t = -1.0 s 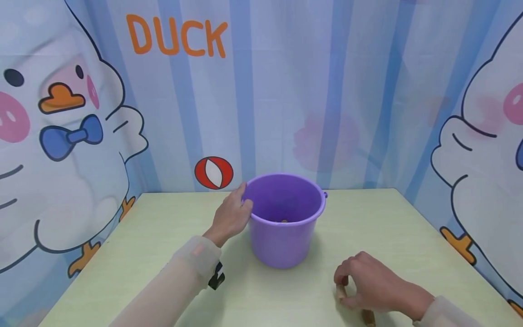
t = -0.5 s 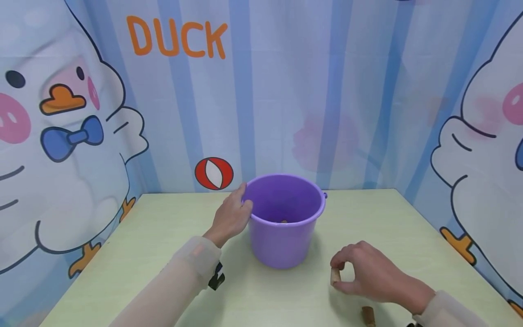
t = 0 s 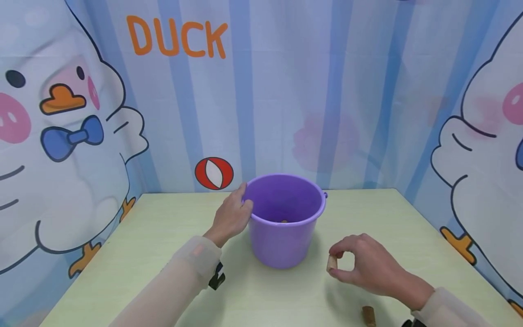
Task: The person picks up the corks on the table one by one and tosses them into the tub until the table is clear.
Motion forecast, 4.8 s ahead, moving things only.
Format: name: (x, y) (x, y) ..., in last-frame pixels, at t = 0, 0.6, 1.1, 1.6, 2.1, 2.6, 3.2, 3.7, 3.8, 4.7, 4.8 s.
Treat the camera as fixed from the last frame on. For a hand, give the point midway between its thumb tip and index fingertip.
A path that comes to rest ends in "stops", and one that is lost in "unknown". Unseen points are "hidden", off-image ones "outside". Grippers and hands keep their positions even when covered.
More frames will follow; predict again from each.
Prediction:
light beige cork: (332, 263) (330, 248) (327, 238) (327, 228) (322, 217) (314, 205) (309, 200) (303, 204) (302, 205) hidden hidden
right hand: (324, 259) (322, 246) (320, 233) (321, 224) (316, 214) (308, 204) (304, 200) (297, 204) (297, 204) (302, 201) (304, 201)

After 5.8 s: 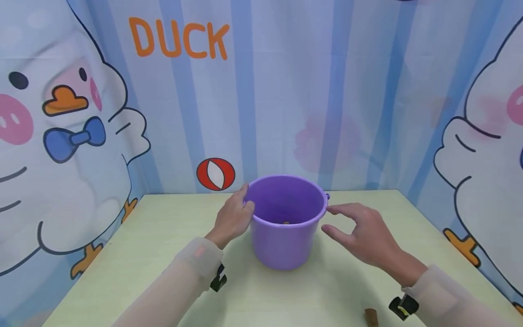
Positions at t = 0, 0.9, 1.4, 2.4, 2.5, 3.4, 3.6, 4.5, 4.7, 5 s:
right hand: (320, 214) (326, 232) (328, 243) (334, 262) (335, 265) (346, 287) (349, 292) (355, 309) stops

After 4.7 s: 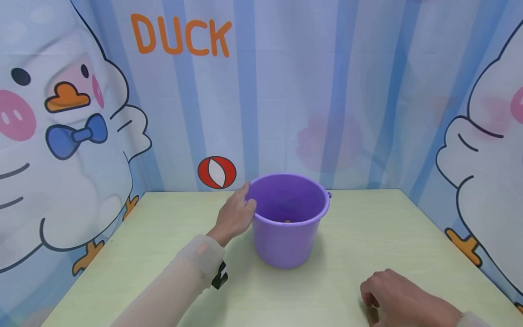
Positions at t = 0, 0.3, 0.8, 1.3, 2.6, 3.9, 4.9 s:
brown cork: (373, 315) (373, 314) (369, 306) (361, 292) (348, 258) (336, 221) (319, 201)
right hand: (358, 305) (358, 304) (356, 297) (352, 286) (339, 256) (328, 221) (313, 204)

